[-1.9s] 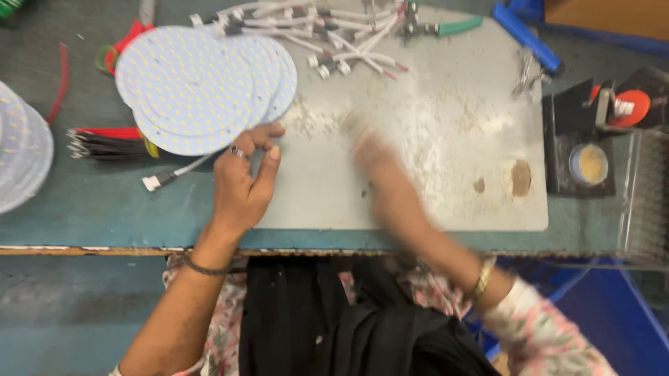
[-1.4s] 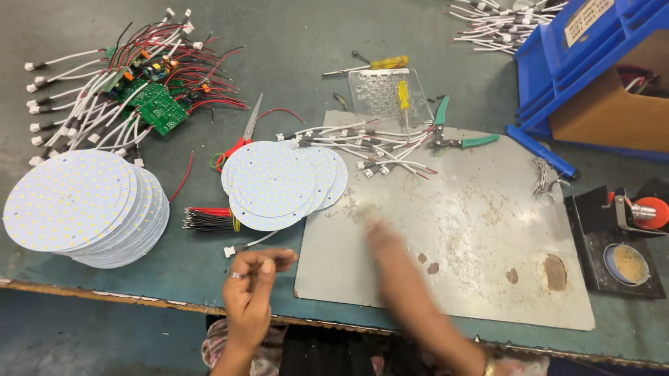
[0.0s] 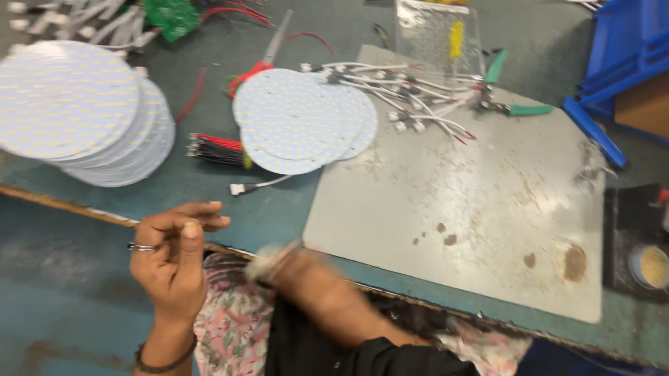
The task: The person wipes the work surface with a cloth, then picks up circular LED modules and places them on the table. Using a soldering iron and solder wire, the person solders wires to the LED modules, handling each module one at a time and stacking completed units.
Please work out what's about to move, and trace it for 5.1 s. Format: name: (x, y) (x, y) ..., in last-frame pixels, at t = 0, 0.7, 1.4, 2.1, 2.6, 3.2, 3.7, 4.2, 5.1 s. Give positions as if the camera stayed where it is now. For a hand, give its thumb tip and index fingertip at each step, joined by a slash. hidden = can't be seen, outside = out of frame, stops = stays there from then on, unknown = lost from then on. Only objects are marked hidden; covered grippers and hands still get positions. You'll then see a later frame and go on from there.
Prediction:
beige wiping cloth: (267, 262) (578, 339) (505, 322) (442, 307) (639, 301) (616, 279) (597, 269) outside (623, 314)
left hand: (193, 223)/(191, 221) (328, 222)/(324, 222) (353, 230)/(349, 229) (372, 232)/(369, 233) (372, 229)/(365, 230) (378, 229)/(376, 233) (375, 229)/(374, 233) (382, 230)/(381, 230) (292, 201)/(292, 198)
right hand: (311, 266)/(294, 241) (589, 358)/(578, 333) (536, 340)/(524, 327) (456, 317)/(464, 310) outside outside/(665, 288) (588, 312)/(570, 277) outside (454, 257)/(459, 233)

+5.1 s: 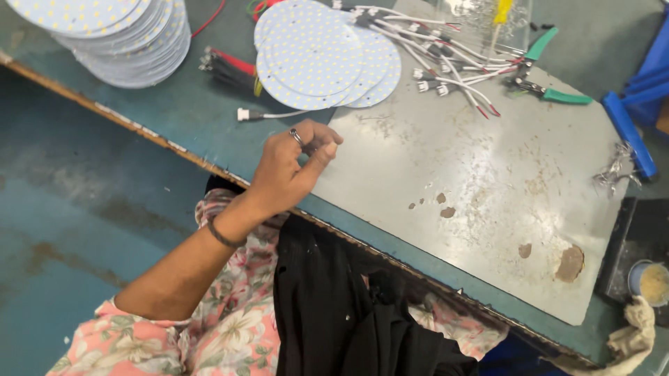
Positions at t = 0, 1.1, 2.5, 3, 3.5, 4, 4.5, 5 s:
stack of round LED modules: (324, 56) (339, 57) (444, 215) (445, 215) (542, 178) (578, 136) (573, 129) (573, 129)
stack of round LED modules: (96, 17) (96, 17) (96, 17) (96, 17) (96, 17) (96, 17) (96, 17) outside
left hand: (332, 145)/(332, 143) (300, 2)/(298, 11) (430, 138)/(431, 145) (436, 145)/(438, 153) (354, 108)/(358, 113) (83, 73)/(90, 76) outside outside
right hand: (483, 242)/(496, 219) (381, 51)/(404, 14) (472, 238)/(541, 234) (469, 240)/(514, 230) (579, 182)/(591, 167) (615, 135)/(621, 124) (274, 25)/outside outside

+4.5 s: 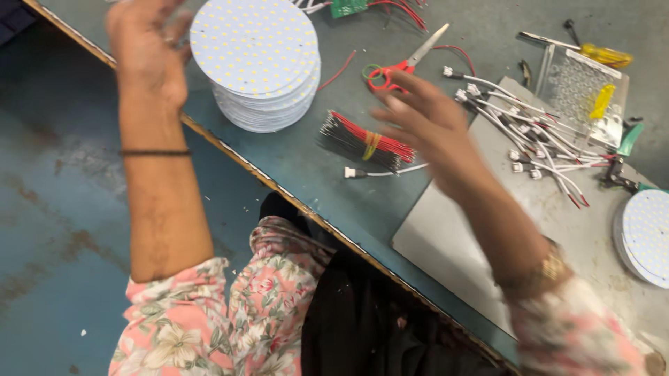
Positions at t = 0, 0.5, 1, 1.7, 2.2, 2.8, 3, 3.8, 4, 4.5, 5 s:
stack of round LED modules: (255, 50) (278, 39) (229, 58) (468, 166) (530, 300) (540, 314) (544, 315) (552, 320) (553, 322) (543, 325) (549, 325)
round white LED module: (253, 44) (281, 33) (232, 57) (469, 164) (530, 298) (539, 310) (545, 312) (549, 319) (550, 322) (541, 324) (549, 327)
left hand: outside outside (141, 16)/(142, 17) (406, 122)/(410, 128) (534, 234)/(533, 239) (576, 275)/(569, 275) (575, 309)/(571, 304) (559, 331)/(590, 304) (547, 364)/(604, 301) (529, 357)/(588, 294) (524, 352)/(579, 289)
right hand: (401, 109)/(400, 78) (285, 51)/(324, 10) (232, 87)/outside (440, 153)/(482, 119) (548, 322)/(595, 308) (580, 346)/(639, 349) (590, 363)/(664, 372) outside outside outside outside

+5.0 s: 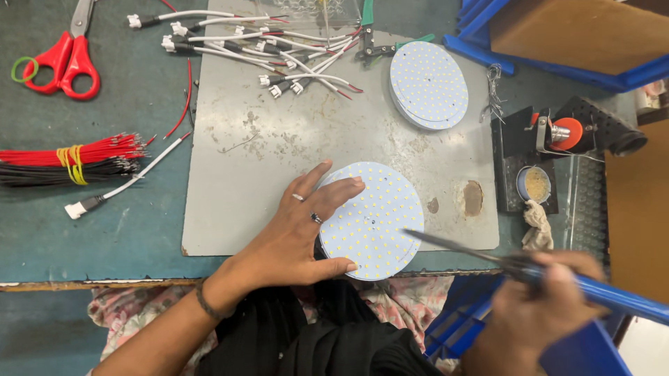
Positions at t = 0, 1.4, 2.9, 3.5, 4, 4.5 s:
blue soldering iron: (549, 277) (440, 258) (430, 296) (402, 322) (397, 344) outside
right hand: (572, 277)/(550, 271) (498, 234)/(491, 240) (416, 282)/(428, 254) (384, 274)/(427, 261) (430, 274)/(477, 269) (430, 273)/(486, 277)

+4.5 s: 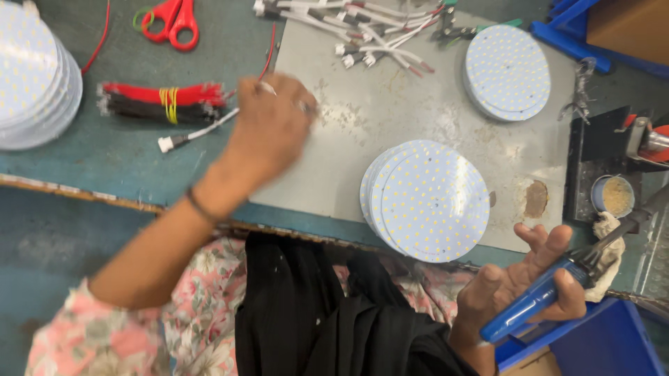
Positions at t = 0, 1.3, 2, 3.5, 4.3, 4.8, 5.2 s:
blue soldering iron: (556, 282) (539, 279) (602, 277) (614, 270) (623, 280) (638, 283) (667, 299)
short piece of solder wire: (317, 113) (412, 230) (419, 211) (416, 210) (372, 227) (382, 244) (395, 224)
round white LED module: (434, 205) (434, 205) (434, 205) (434, 205) (407, 213) (411, 217) (454, 41)
left hand: (310, 119)/(310, 116) (408, 235)/(403, 229) (397, 226)/(389, 219) (401, 231)/(397, 224) (352, 230)/(348, 222) (361, 244)/(358, 236) (398, 68)/(397, 65)
right hand: (491, 259)/(557, 270) (493, 272)/(536, 265) (588, 256)/(578, 260) (602, 248)/(588, 252) (630, 268)/(608, 271) (652, 279)/(630, 279) outside/(668, 297)

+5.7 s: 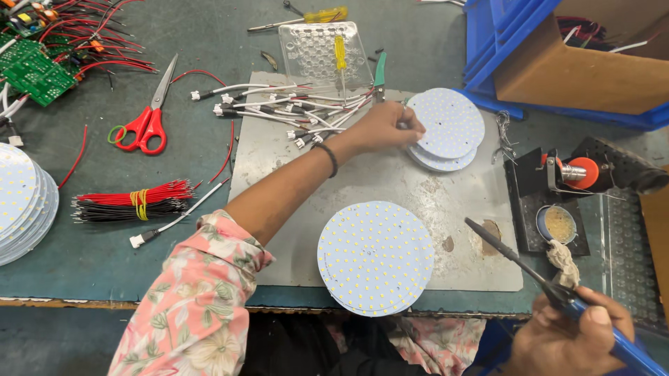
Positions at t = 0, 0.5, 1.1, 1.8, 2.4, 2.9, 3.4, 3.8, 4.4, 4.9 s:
blue soldering iron: (585, 316) (553, 310) (502, 296) (494, 283) (498, 288) (504, 293) (485, 283) (481, 282) (497, 286) (569, 301)
short piece of solder wire: (347, 264) (358, 240) (355, 260) (353, 256) (353, 255) (351, 256) (349, 256) hidden hidden hidden
round white LED module: (444, 123) (429, 130) stops
round white LED module: (376, 256) (376, 256) (376, 256) (376, 256) (376, 256) (376, 256) (376, 256) (376, 256) (359, 260) (333, 237)
left hand: (420, 133)/(419, 131) (346, 235)/(341, 228) (341, 267)/(339, 266) (339, 268)/(339, 261) (338, 258)/(337, 254) (326, 268)/(338, 256) (328, 269)/(339, 258) (334, 263)/(338, 257) (303, 275)/(301, 269) (283, 218)/(284, 217)
right hand: (595, 313)/(578, 306) (554, 304)/(539, 299) (489, 282)/(484, 278) (474, 265)/(472, 267) (469, 269)/(469, 267) (483, 274)/(480, 276) (457, 266)/(457, 264) (454, 266)/(454, 263) (476, 269)/(474, 272) (565, 288)/(554, 288)

